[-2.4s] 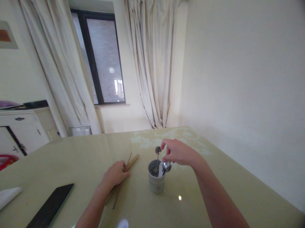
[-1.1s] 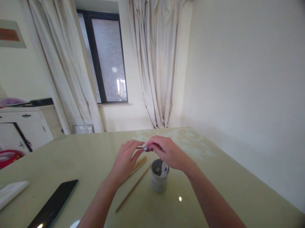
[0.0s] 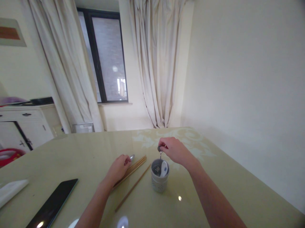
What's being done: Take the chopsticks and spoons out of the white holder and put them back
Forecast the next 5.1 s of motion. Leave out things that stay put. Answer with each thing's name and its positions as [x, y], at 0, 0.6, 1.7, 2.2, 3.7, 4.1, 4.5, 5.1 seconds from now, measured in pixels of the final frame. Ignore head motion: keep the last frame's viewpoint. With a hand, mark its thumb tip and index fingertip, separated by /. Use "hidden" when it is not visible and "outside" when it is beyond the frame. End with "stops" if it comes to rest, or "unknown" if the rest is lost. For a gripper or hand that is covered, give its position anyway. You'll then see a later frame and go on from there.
long metal spoon: [126, 162] [126, 164] [126, 164] [125, 162] [135, 163] stops
long metal spoon: [161, 157] [159, 147] [132, 167] [139, 163] stops
white ceramic soup spoon: [164, 169] [164, 169] [164, 169] [165, 168] [123, 166] [123, 168] [123, 171] [123, 171]
left hand: [129, 163]/[130, 164] [137, 183]/[136, 175] [126, 172]/[128, 170] [122, 162]/[125, 161] [122, 163]/[122, 166] [135, 162]/[135, 162] [140, 181]/[142, 179] [138, 179]/[140, 177]
right hand: [163, 147]/[161, 150] [168, 132]/[166, 132] [162, 169]/[164, 156] [169, 159]/[164, 157] [168, 161]/[162, 157] [168, 171]/[162, 163] [166, 172]/[161, 165] [166, 169]/[160, 164]

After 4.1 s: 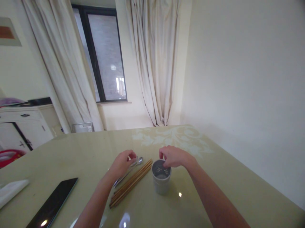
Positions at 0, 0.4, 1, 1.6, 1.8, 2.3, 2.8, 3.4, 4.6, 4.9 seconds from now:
reddish-brown wooden chopstick: hidden hidden hidden [134, 184] [135, 188] [143, 153] [153, 154] [159, 166] [165, 172] [160, 159]
left hand: [134, 160]/[135, 160] [140, 178]/[142, 176] [138, 176]/[139, 175] [135, 184]/[136, 184] [135, 184]/[135, 185] [145, 152]/[143, 156] [153, 155]/[152, 164] [164, 167]/[161, 171] [171, 181]/[164, 182] [157, 157]/[158, 169]
right hand: [167, 168]/[161, 161] [165, 169]/[160, 163] [165, 166]/[159, 162] [158, 156]/[160, 149] [157, 155]/[159, 148] [151, 141]/[149, 140] [163, 130]/[161, 133] [162, 133]/[156, 132] [160, 137]/[153, 137] [163, 132]/[160, 129]

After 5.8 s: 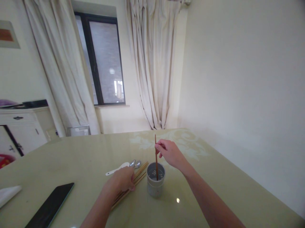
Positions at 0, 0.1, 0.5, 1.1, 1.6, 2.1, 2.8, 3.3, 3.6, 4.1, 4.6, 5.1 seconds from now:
light wooden chopstick: hidden hidden hidden [127, 191] [128, 174] [143, 161] [149, 169] [148, 168] [149, 167] [149, 163] [150, 157] [161, 150]
left hand: [130, 190]/[131, 185] [130, 192]/[131, 188] [129, 186]/[132, 187] [129, 183]/[129, 185] [134, 168]/[132, 170] [147, 154]/[147, 157] [151, 160]/[151, 163] [153, 161]/[147, 163] [153, 158]/[152, 164] [157, 157]/[156, 161] [152, 151]/[148, 160] [138, 172]/[137, 176]
right hand: [156, 145]/[156, 151] [156, 146]/[155, 151] [154, 147]/[154, 152] [153, 149]/[153, 153] [153, 148]/[154, 152] [150, 141]/[148, 146] [149, 143]/[147, 147] [150, 142]/[145, 146] [150, 142]/[145, 146] [151, 141]/[146, 145] [155, 138]/[150, 139] [161, 139]/[160, 140]

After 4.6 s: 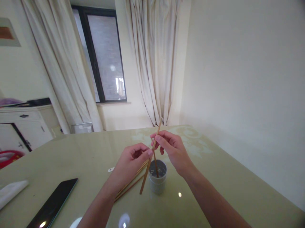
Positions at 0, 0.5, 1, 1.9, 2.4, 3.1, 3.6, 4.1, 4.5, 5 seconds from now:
light wooden chopstick: [151, 156] [163, 148] [159, 155] [157, 159] stops
dark brown wooden chopstick: [131, 187] [131, 187] [136, 182] [129, 166] [148, 162] [153, 152] [161, 153] [159, 157] stops
light wooden chopstick: hidden hidden hidden hidden hidden hidden hidden hidden [132, 181] [131, 187]
left hand: [153, 149]/[149, 158] [140, 169]/[139, 173] [138, 177]/[141, 178] [133, 154]/[133, 156] [150, 150]/[149, 150] [147, 148]/[146, 151] [133, 171]/[136, 173] [132, 177]/[135, 175] [132, 179]/[135, 176] [132, 182]/[134, 183]
right hand: [156, 135]/[151, 137] [163, 136]/[161, 138] [159, 142]/[157, 149] [157, 144]/[156, 151] [152, 141]/[150, 143] [160, 133]/[158, 134] [159, 139]/[158, 141] [157, 143]/[155, 147] [158, 144]/[157, 149] [159, 142]/[159, 146]

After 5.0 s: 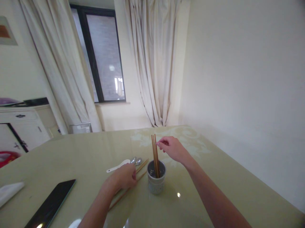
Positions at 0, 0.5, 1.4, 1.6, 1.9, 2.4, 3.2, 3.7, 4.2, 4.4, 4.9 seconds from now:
light wooden chopstick: [130, 188] [144, 156] [151, 152] [161, 142] [161, 152] [158, 157] hidden hidden hidden hidden hidden
light wooden chopstick: hidden [128, 181] [128, 181] [128, 181] [128, 181] [135, 173] [150, 161] [150, 163] [158, 141] [155, 147] [153, 159]
left hand: [130, 182]/[132, 184] [146, 153]/[145, 153] [147, 149]/[147, 152] [136, 157]/[136, 160] [131, 173]/[133, 173] [132, 175]/[134, 174] [154, 156]/[153, 157] [153, 153]/[152, 154] [134, 161]/[133, 166] [130, 170]/[132, 172] [131, 172]/[133, 173]
right hand: [158, 143]/[158, 147] [151, 140]/[148, 139] [156, 136]/[155, 130] [164, 131]/[163, 128] [160, 140]/[158, 140] [157, 146]/[156, 149] [148, 144]/[148, 142] [148, 145]/[151, 142] [161, 132]/[159, 130] [156, 139]/[153, 138] [152, 146]/[152, 149]

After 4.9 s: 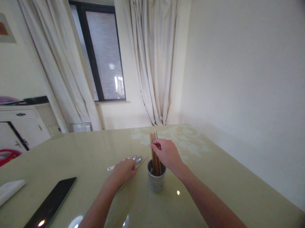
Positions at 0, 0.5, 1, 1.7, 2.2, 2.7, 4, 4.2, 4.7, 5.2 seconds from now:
long metal spoon: [138, 161] [138, 161] [138, 161] [138, 161] [138, 161] [138, 161] [138, 161] [138, 161] [130, 167] [128, 164]
light wooden chopstick: [134, 170] [128, 161] [140, 151] [157, 169] [153, 167] [159, 149] [152, 157] stops
left hand: [131, 170]/[133, 171] [131, 157]/[130, 159] [144, 147]/[143, 150] [154, 157]/[155, 160] [154, 156]/[152, 159] [128, 163]/[129, 165] [126, 170]/[127, 170] [125, 170]/[127, 170] [126, 170]/[127, 170] [127, 164]/[126, 167]
right hand: [152, 144]/[152, 147] [153, 144]/[154, 148] [152, 137]/[152, 145] [149, 140]/[151, 146] [149, 140]/[149, 144] [162, 129]/[162, 131] [152, 143]/[152, 149] stops

